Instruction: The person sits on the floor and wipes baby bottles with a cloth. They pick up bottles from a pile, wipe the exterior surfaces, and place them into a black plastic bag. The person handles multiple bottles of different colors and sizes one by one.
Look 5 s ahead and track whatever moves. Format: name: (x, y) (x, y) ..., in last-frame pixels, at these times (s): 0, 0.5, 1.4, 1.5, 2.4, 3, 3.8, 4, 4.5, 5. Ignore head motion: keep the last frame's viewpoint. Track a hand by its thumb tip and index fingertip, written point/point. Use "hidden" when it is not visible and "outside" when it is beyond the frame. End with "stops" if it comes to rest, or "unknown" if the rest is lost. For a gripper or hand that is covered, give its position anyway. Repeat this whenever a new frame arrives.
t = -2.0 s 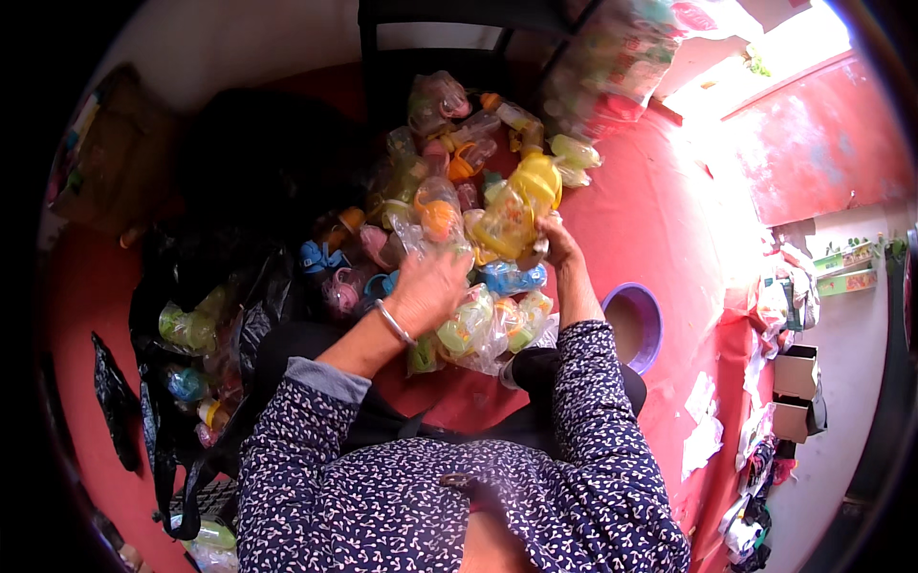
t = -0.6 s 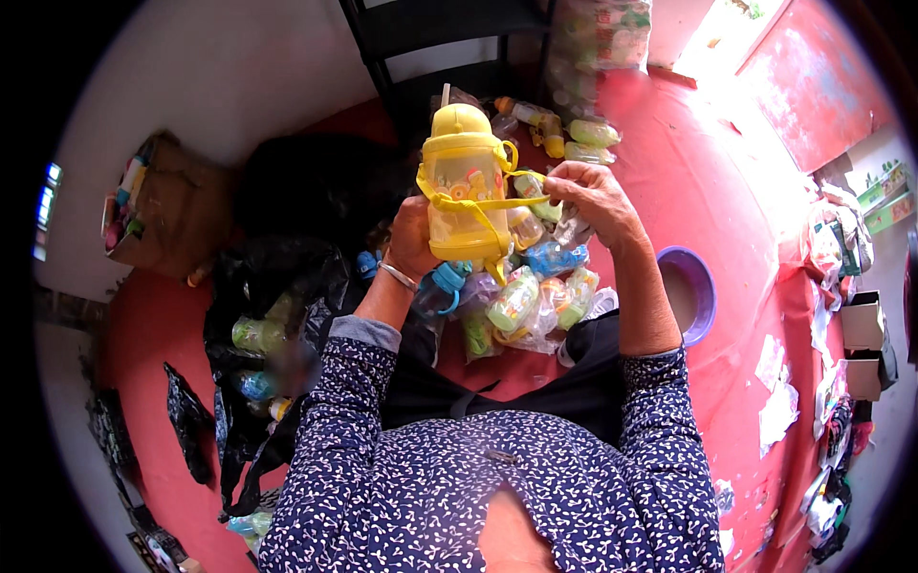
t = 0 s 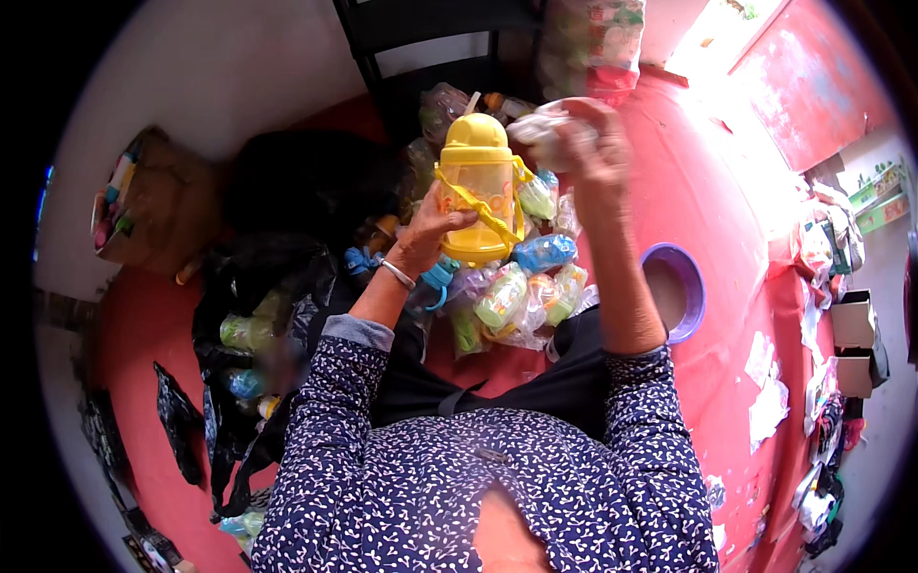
yellow straw bottle with strap: (478, 192) (458, 186) (435, 172) (434, 176) (440, 183) (458, 202) (450, 192) (454, 189) (476, 200) (437, 176)
off-white wiping cloth: (551, 139) (569, 145) (458, 186) (484, 198) (532, 161) (534, 156) (503, 188) (491, 185) (547, 137) (536, 190)
left hand: (473, 212)/(477, 174) (433, 200)/(461, 174) (419, 188)/(441, 159) (407, 195)/(435, 166) (436, 189)/(451, 170) (469, 212)/(475, 186) (432, 186)/(460, 177) (444, 189)/(456, 175) (436, 198)/(475, 197) (419, 179)/(436, 164)
right hand: (561, 124)/(564, 109) (607, 124)/(593, 114) (470, 215)/(455, 191) (491, 207)/(480, 190) (566, 147)/(536, 136) (556, 141)/(547, 144) (512, 193)/(506, 177) (499, 197)/(495, 173) (558, 134)/(560, 126) (545, 161)/(534, 154)

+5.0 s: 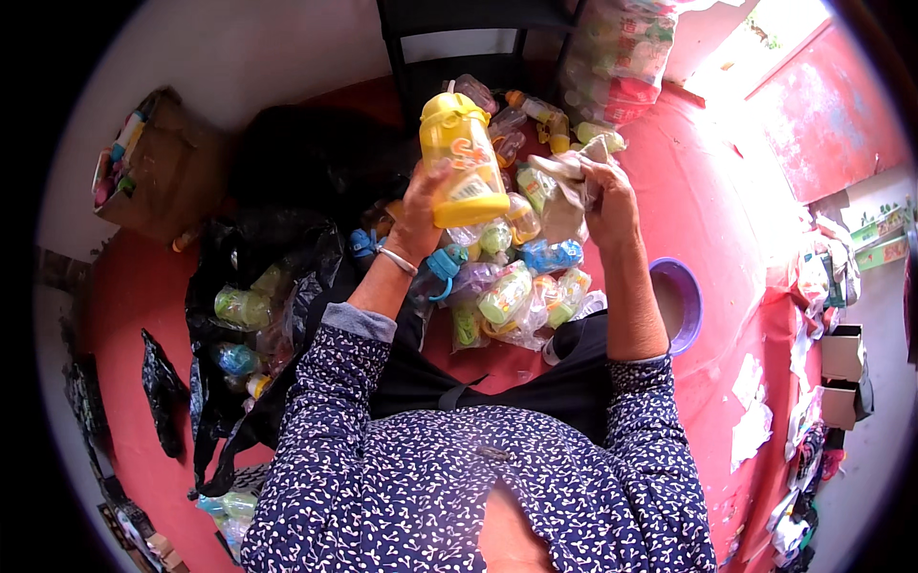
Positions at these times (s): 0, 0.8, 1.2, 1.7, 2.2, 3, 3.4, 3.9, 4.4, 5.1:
yellow straw bottle with strap: (462, 160) (494, 192) (457, 168) (456, 164) (437, 164) (427, 170) (432, 165) (485, 164) (466, 142) (433, 160)
off-white wiping cloth: (568, 189) (579, 146) (519, 210) (455, 224) (473, 158) (445, 180) (502, 157) (542, 191) (512, 176) (575, 162)
left hand: (444, 161)/(461, 148) (474, 198)/(504, 181) (431, 167)/(467, 157) (426, 159)/(464, 158) (409, 168)/(460, 158) (390, 172)/(440, 162) (440, 158)/(427, 154) (487, 182)/(473, 144) (452, 161)/(476, 135) (389, 145)/(436, 129)
right hand: (582, 160)/(570, 151) (620, 126)/(598, 121) (546, 198)/(536, 198) (488, 222)/(478, 210) (469, 209)/(444, 183) (461, 226)/(435, 213) (499, 174)/(496, 150) (537, 156)/(500, 160) (499, 191)/(526, 129) (589, 151)/(576, 148)

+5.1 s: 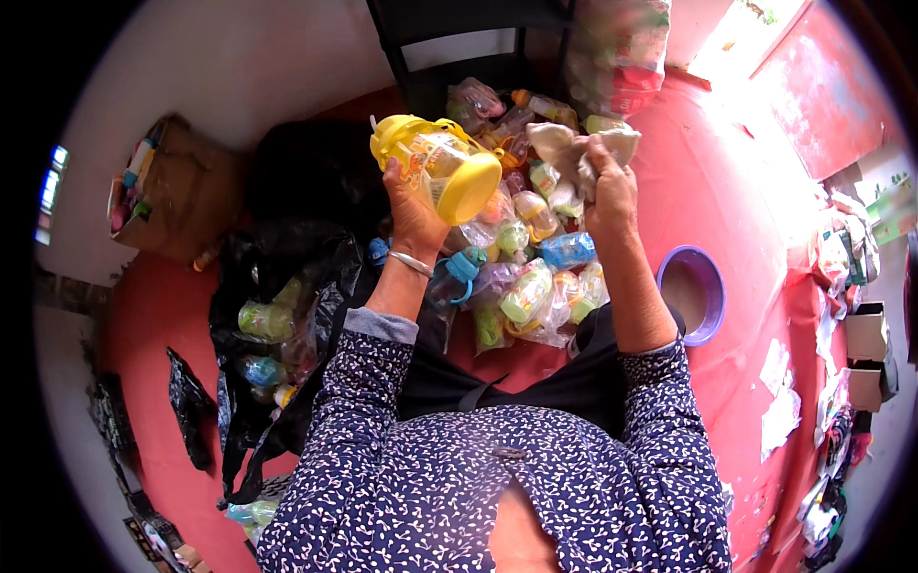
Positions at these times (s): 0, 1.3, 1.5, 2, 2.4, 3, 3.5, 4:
yellow straw bottle with strap: (438, 166) (435, 182) (441, 177) (447, 181) (443, 176) (429, 172) (420, 166) (462, 169)
off-white wiping cloth: (577, 155) (464, 158) (480, 165) (491, 160) (546, 155) (540, 176) (446, 190) (569, 153)
left hand: (392, 155)/(438, 136) (396, 181)/(438, 153) (396, 176)/(444, 149) (397, 174)/(438, 154) (391, 176)/(433, 157) (381, 166)/(416, 148) (406, 163)/(446, 149) (444, 157)/(466, 149)
right hand: (590, 143)/(577, 140) (484, 185)/(478, 153) (485, 193)/(481, 161) (498, 171)/(504, 160) (536, 158)/(534, 151) (568, 152)/(538, 146) (485, 219)/(457, 181) (599, 117)/(566, 125)

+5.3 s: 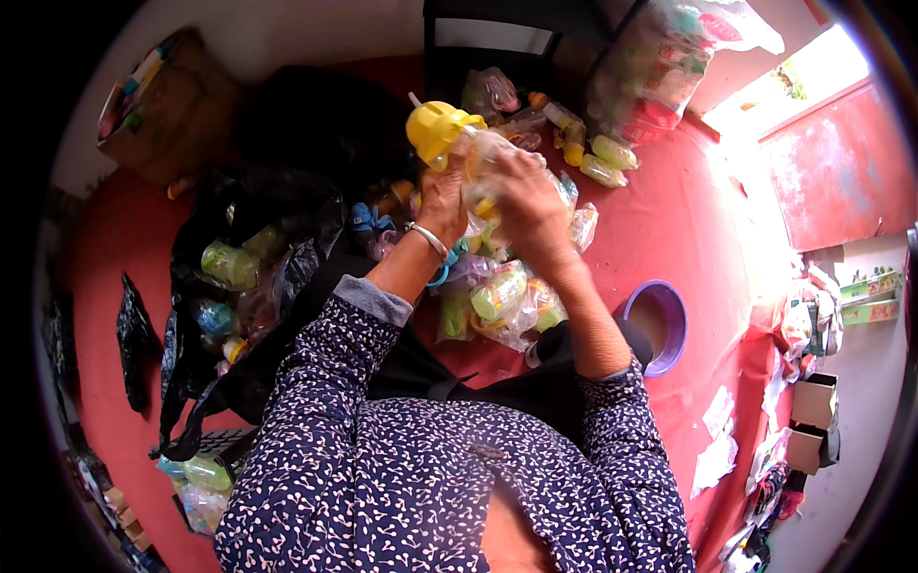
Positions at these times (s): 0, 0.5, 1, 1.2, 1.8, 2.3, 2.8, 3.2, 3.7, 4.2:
yellow straw bottle with strap: (456, 155) (511, 174) (500, 175) (502, 190) (500, 171) (491, 188) (495, 188) (496, 205) (496, 188) (520, 220)
off-white wiping cloth: (488, 166) (629, 165) (595, 183) (550, 140) (641, 178) (530, 172) (623, 192) (514, 176) (597, 205) (558, 160)
left hand: (454, 137)/(467, 142) (509, 183)/(513, 153) (520, 194)/(497, 148) (533, 214)/(510, 157) (514, 202)/(493, 141) (508, 221)/(494, 165) (506, 212)/(495, 155) (515, 217)/(495, 173) (508, 203)/(486, 168) (524, 217)/(534, 201)
right hand: (516, 190)/(507, 171) (656, 167)/(636, 146) (626, 176)/(608, 163) (557, 182)/(556, 152) (664, 173)/(646, 154) (529, 212)/(522, 194) (652, 183)/(637, 178) (524, 214)/(518, 195) (624, 180)/(615, 166) (562, 175)/(556, 143)

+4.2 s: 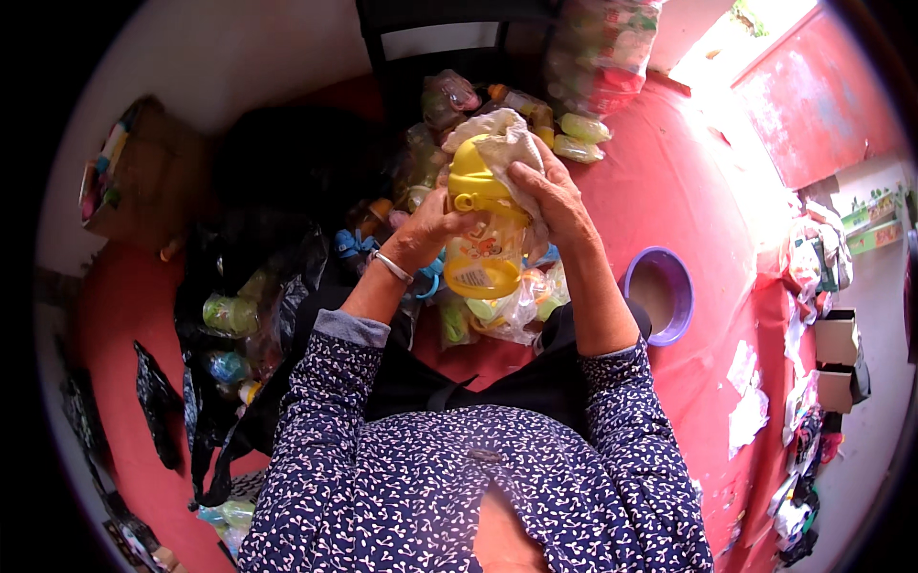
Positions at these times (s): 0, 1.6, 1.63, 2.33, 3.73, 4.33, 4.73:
yellow straw bottle with strap: (485, 218) (454, 167) (455, 170) (447, 166) (460, 183) (429, 174) (455, 180)
off-white wiping cloth: (508, 149) (514, 175) (538, 163) (593, 163) (586, 159) (552, 174) (521, 138)
left hand: (486, 214)/(497, 195) (424, 187)/(468, 163) (422, 183)/(468, 161) (409, 177)/(471, 157) (403, 171)/(489, 171) (380, 155)/(460, 147) (463, 185)/(462, 161)
right hand: (513, 163)/(504, 133) (549, 167)/(531, 163) (578, 151)/(552, 156) (629, 140)/(599, 123) (630, 146)/(604, 129) (591, 149)/(568, 138) (522, 169)/(514, 140)

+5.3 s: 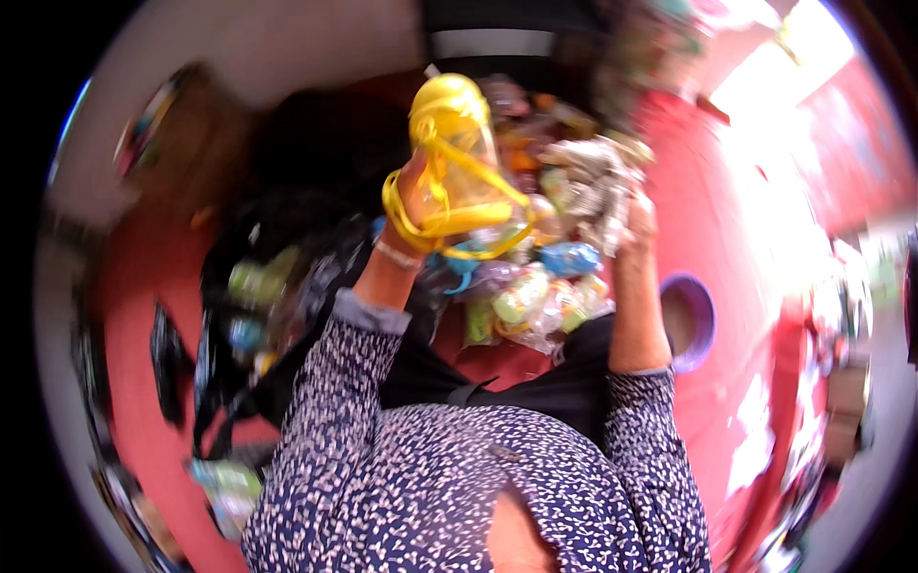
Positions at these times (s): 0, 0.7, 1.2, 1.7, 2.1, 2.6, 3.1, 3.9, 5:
yellow straw bottle with strap: (456, 158) (189, 334) (291, 312) stops
off-white wiping cloth: (594, 189) (601, 206) (619, 204) (607, 238) (555, 260) (539, 216) (587, 223) (610, 290) (631, 203)
orange-capped bottle in clear wrap: hidden (501, 198) (501, 198) (501, 198) (501, 198) (501, 198) (557, 186) (582, 222) (622, 162)
left hand: (414, 147)/(467, 133) (229, 302)/(232, 303) (223, 284)/(218, 287) (476, 171)/(474, 165) (439, 143)/(438, 132) (464, 153)/(469, 141) (471, 158)/(479, 149) (494, 160)/(502, 153) (520, 169)/(514, 157)
right hand: (625, 166)/(598, 152) (613, 184)/(587, 178) (647, 191)/(626, 174) (633, 210)/(628, 210) (563, 237)/(559, 241) (523, 209)/(529, 209) (581, 197)/(574, 202) (600, 270)/(604, 282) (637, 180)/(629, 147)

